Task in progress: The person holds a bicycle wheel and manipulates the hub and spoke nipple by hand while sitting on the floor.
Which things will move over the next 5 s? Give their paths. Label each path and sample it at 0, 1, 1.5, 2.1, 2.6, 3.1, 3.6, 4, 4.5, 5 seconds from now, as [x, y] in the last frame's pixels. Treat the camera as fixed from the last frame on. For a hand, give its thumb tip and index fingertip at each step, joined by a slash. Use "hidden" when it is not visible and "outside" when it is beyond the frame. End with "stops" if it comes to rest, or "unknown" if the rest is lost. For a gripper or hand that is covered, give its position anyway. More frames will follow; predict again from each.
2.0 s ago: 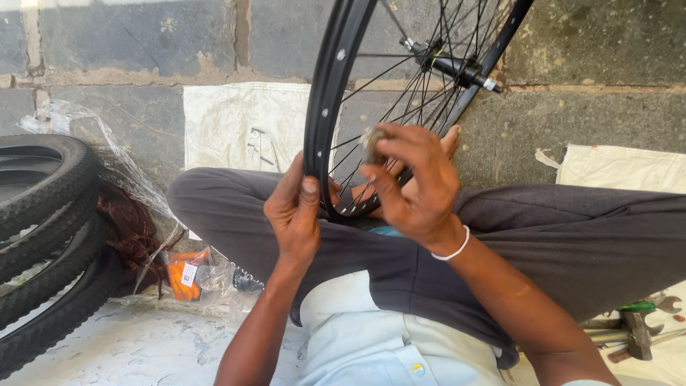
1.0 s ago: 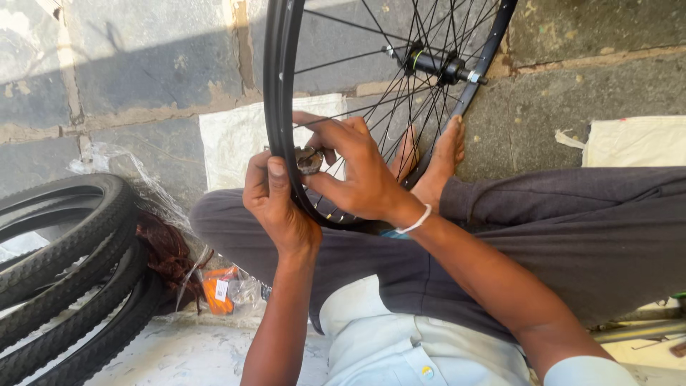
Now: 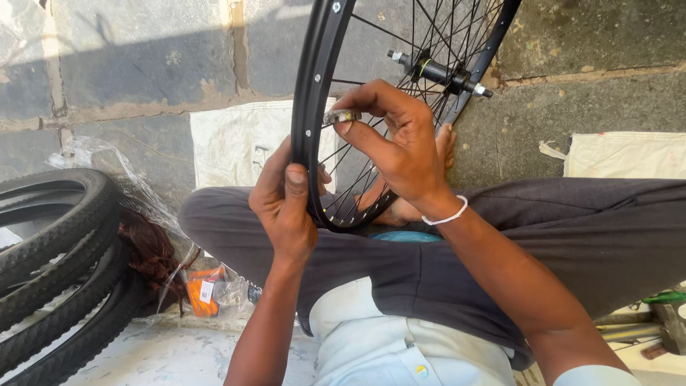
black spoked bicycle wheel: [424, 73] [413, 78] [406, 79] [407, 78] [408, 76] [413, 75] [410, 78] [421, 72] [413, 73] [411, 73]
round metal spoke wrench: [342, 117] [312, 157] [307, 159] [308, 158] [306, 161] [315, 159] [312, 160] [326, 147] [300, 136] [303, 149]
left hand: [295, 171]/[298, 137] [277, 162]/[276, 128] [269, 159]/[285, 142] [276, 162]/[296, 154] [278, 161]/[297, 152] [283, 163]/[300, 155] [281, 166]/[296, 159] [294, 183]/[304, 152] [266, 144]/[274, 124] [270, 149]/[283, 141]
right hand: [335, 127]/[333, 111] [318, 164]/[310, 127] [312, 181]/[312, 150] [318, 171]/[320, 145] [318, 187]/[315, 157] [322, 172]/[316, 130] [323, 179]/[322, 158] [330, 165]/[326, 145] [324, 167]/[309, 120] [308, 162]/[298, 136]

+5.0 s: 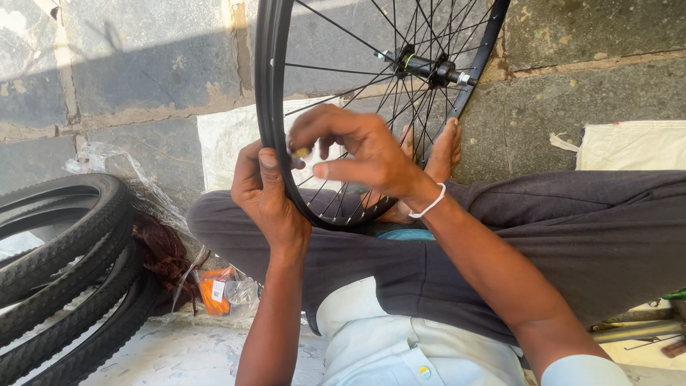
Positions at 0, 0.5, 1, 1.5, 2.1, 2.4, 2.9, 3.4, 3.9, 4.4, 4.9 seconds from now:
round metal spoke wrench: [300, 152] [303, 151] [321, 174] [321, 174] [322, 176] [323, 176] [326, 176] [322, 179] [335, 158] [315, 158] [308, 160]
left hand: [268, 154]/[281, 144] [269, 175]/[271, 161] [287, 183]/[294, 155] [290, 181]/[301, 165] [289, 184]/[300, 162] [287, 184]/[303, 163] [296, 181]/[310, 169] [296, 184]/[309, 175] [311, 194]/[316, 166] [286, 173]/[293, 150] [279, 167]/[292, 160]
right hand: [306, 165]/[295, 140] [311, 169]/[304, 143] [336, 192]/[325, 152] [324, 174]/[326, 161] [334, 181]/[318, 139] [329, 194]/[323, 138] [337, 184]/[326, 155] [338, 199]/[327, 171] [335, 178]/[335, 158] [327, 176]/[318, 141] [322, 183]/[308, 154]

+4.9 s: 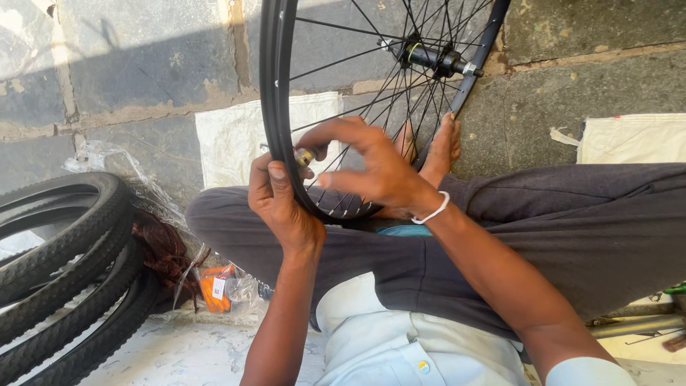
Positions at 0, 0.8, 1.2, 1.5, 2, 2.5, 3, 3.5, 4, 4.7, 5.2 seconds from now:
round metal spoke wrench: [304, 157] [317, 164] [326, 139] [345, 141] [305, 158] [314, 160] [307, 159] [311, 156] [316, 157] [318, 146] [318, 98]
left hand: [275, 164]/[289, 156] [284, 175]/[293, 165] [295, 179]/[300, 144] [285, 167]/[288, 132] [274, 166]/[286, 140] [279, 166]/[292, 139] [277, 165]/[294, 145] [281, 165]/[297, 150] [282, 161]/[299, 149] [299, 180]/[308, 152] [278, 150]/[290, 131]
right hand: [319, 179]/[304, 150] [322, 166]/[316, 141] [324, 159]/[320, 136] [342, 155]/[350, 129] [319, 175]/[315, 160] [332, 162]/[320, 137] [319, 183]/[313, 154] [319, 180]/[301, 144] [319, 168]/[312, 130] [327, 175]/[329, 148] [311, 125]/[307, 94]

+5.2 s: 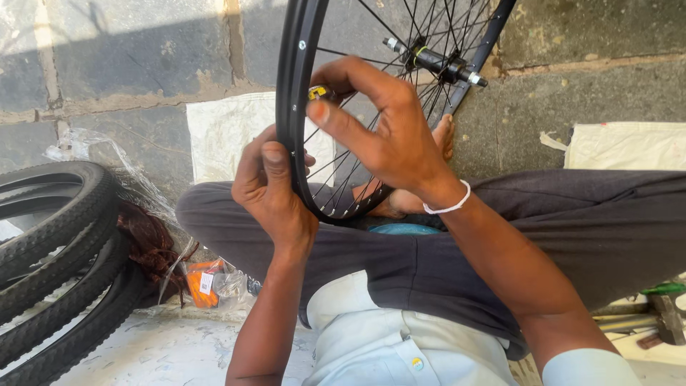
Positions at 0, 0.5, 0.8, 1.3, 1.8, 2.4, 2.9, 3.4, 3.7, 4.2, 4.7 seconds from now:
black spoked bicycle wheel: [417, 66] [410, 67] [407, 66] [405, 64] [406, 63] [403, 63] [402, 62] [401, 59] [389, 61] [394, 63] [402, 63]
round metal spoke wrench: [319, 94] [337, 103] [295, 132] [292, 136] [292, 133] [288, 131] [293, 129] [334, 99] [310, 146] [314, 153] [316, 158]
left hand: [276, 145]/[288, 126] [268, 143]/[280, 124] [262, 141]/[272, 123] [261, 139]/[244, 110] [257, 135]/[242, 108] [254, 134]/[254, 111] [250, 142]/[250, 124] [281, 155]/[295, 158] [277, 153]/[289, 148] [282, 158]/[297, 150] [282, 161]/[298, 152]
right hand: [311, 121]/[308, 89] [325, 129]/[339, 101] [315, 161]/[300, 113] [304, 155]/[296, 123] [302, 152]/[283, 99] [294, 151]/[277, 102] [296, 131]/[290, 102] [326, 123]/[336, 100] [326, 171]/[320, 128] [316, 173]/[310, 128] [319, 171]/[309, 121]

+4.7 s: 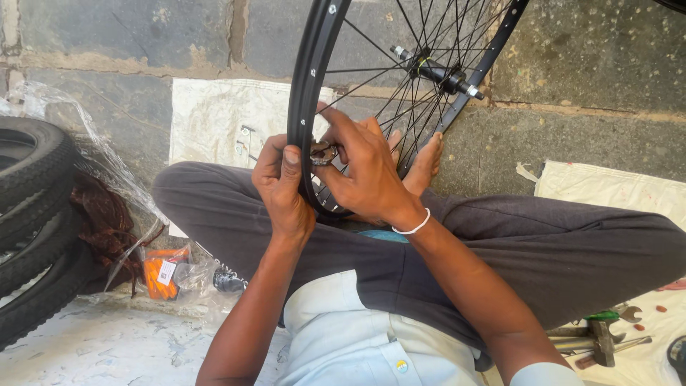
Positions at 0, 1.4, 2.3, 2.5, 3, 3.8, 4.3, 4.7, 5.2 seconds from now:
round metal spoke wrench: [323, 153] [376, 131] [317, 142] [316, 142] [347, 125] [327, 149] [323, 142] stops
left hand: [290, 151]/[303, 144] [294, 143]/[294, 107] [282, 137]/[295, 140] [282, 142]/[292, 140] [303, 163]/[308, 135] [293, 146]/[304, 138] [291, 139]/[304, 132] stops
right hand: [324, 167]/[322, 115] [357, 149]/[386, 126] [318, 164]/[318, 132] [319, 164]/[315, 120] [344, 148]/[340, 119] [341, 155]/[334, 123] [325, 165]/[327, 133] [324, 157]/[332, 116] [328, 162]/[330, 141]

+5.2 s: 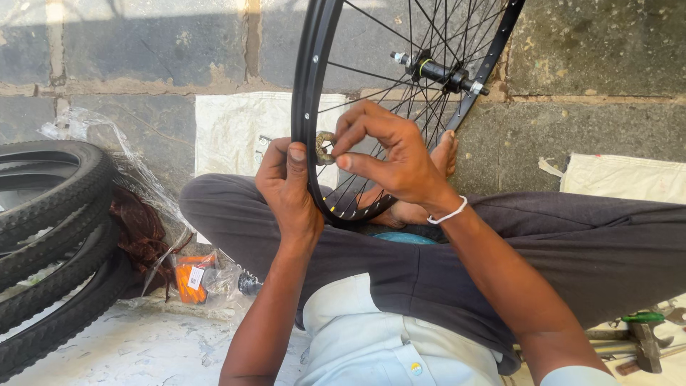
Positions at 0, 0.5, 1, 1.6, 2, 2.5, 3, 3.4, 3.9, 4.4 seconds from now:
round metal spoke wrench: [326, 148] [339, 164] [363, 95] [317, 144] [317, 142] [315, 143] [324, 139] [341, 140] [371, 152] [335, 174]
left hand: [297, 147]/[310, 143] [308, 186]/[307, 162] [302, 156]/[304, 123] [286, 146]/[294, 139] [284, 144]/[295, 138] [285, 144]/[297, 142] [295, 154]/[293, 145] [313, 173]/[320, 165] [314, 176]/[321, 167] [303, 172]/[315, 167]
right hand: [334, 169]/[335, 149] [338, 182]/[344, 156] [355, 132]/[369, 110] [326, 159]/[320, 137] [324, 144]/[319, 106] [322, 160]/[315, 133] [329, 144]/[326, 106] [344, 157]/[338, 132] [367, 167]/[372, 139] [352, 176]/[341, 141]

